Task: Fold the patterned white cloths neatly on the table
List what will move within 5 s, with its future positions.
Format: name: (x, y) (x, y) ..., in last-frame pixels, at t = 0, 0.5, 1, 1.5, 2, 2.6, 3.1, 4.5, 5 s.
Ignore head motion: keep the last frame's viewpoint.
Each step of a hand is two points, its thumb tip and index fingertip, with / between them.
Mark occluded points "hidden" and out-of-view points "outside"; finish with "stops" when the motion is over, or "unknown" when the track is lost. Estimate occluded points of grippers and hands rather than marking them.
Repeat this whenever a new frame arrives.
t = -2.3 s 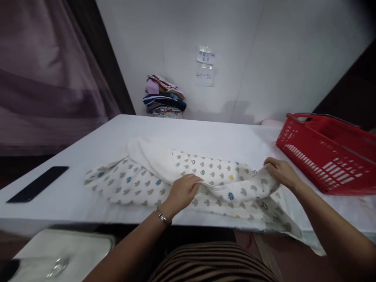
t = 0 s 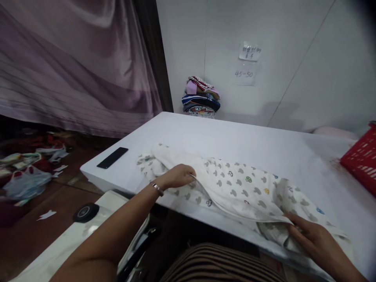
white mushroom-patterned cloth: (228, 190) (230, 190) (225, 186) (225, 185) (223, 188) (223, 186) (223, 185) hidden (257, 168)
left hand: (192, 179)/(195, 180) (203, 176)/(205, 176) (188, 152)/(191, 152) (178, 160)/(178, 163) (179, 171)/(180, 172) (177, 171)/(176, 172) (179, 172)/(183, 173) unknown

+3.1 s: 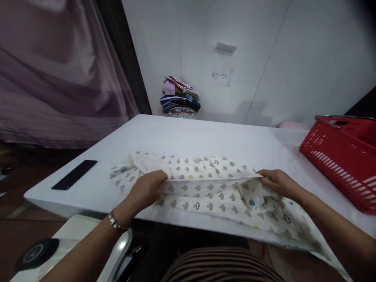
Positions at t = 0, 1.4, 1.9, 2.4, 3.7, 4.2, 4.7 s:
white mushroom-patterned cloth: (209, 188) hidden (238, 166) (228, 161) stops

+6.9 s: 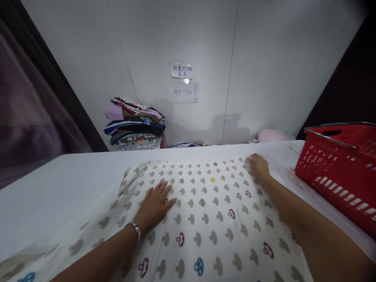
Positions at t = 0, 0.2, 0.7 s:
white mushroom-patterned cloth: (199, 216) (199, 217) (197, 229)
left hand: (173, 200)/(171, 187) (173, 200)/(171, 187) (177, 208)/(173, 193)
right hand: (252, 162)/(250, 157) (244, 168)/(245, 163) (288, 241)/(282, 219)

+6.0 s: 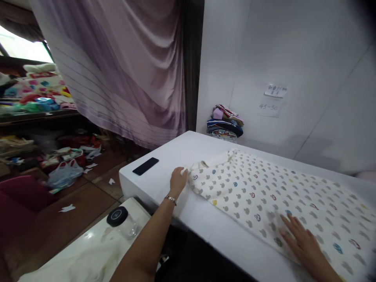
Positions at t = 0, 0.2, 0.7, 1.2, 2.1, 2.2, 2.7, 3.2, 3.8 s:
white mushroom-patterned cloth: (267, 196) (267, 193) (265, 192) (262, 187) (279, 207) (281, 206) (281, 206) (283, 204) (279, 194)
left hand: (186, 170)/(185, 169) (195, 162)/(193, 162) (202, 168)/(199, 166) (197, 150)/(199, 149) (210, 195)/(211, 194) (205, 188)/(205, 190) (196, 179)/(193, 177) (225, 196)/(229, 190) (212, 155)/(212, 159)
right hand: (286, 234)/(278, 218) (256, 223)/(251, 208) (248, 227)/(244, 210) (247, 227)/(244, 211) (247, 222)/(246, 209) (248, 222)/(246, 210) (249, 221)/(247, 209) (250, 216)/(246, 207) (248, 217)/(243, 207)

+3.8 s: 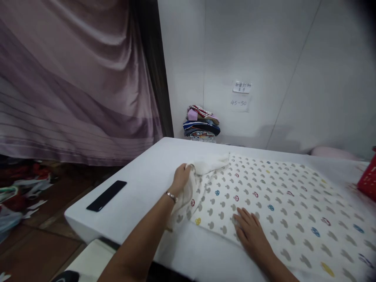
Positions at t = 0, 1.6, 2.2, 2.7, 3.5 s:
white mushroom-patterned cloth: (261, 196) (267, 201) (268, 200) (269, 199) (271, 199)
left hand: (189, 166)/(190, 170) (204, 201)/(210, 195) (216, 192)/(213, 182) (221, 174)/(220, 175) (238, 190)/(239, 192)
right hand: (237, 227)/(230, 216) (229, 180)/(231, 180) (241, 191)/(242, 189) (241, 191)/(243, 196) (241, 189)/(241, 189)

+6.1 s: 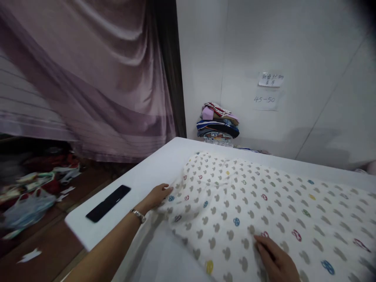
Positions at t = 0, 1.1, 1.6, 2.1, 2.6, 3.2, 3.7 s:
white mushroom-patterned cloth: (256, 208) (256, 222) (246, 219) (229, 199) (225, 198) (223, 196) (221, 197)
left hand: (173, 187)/(170, 186) (135, 210)/(140, 203) (185, 190)/(184, 185) (183, 191)/(184, 186) (180, 191)/(182, 186) stops
right hand: (257, 245)/(254, 239) outside (226, 199)/(223, 200) (219, 159)/(219, 159) (219, 155)/(219, 154) (213, 154)/(214, 153) (208, 152)/(209, 153)

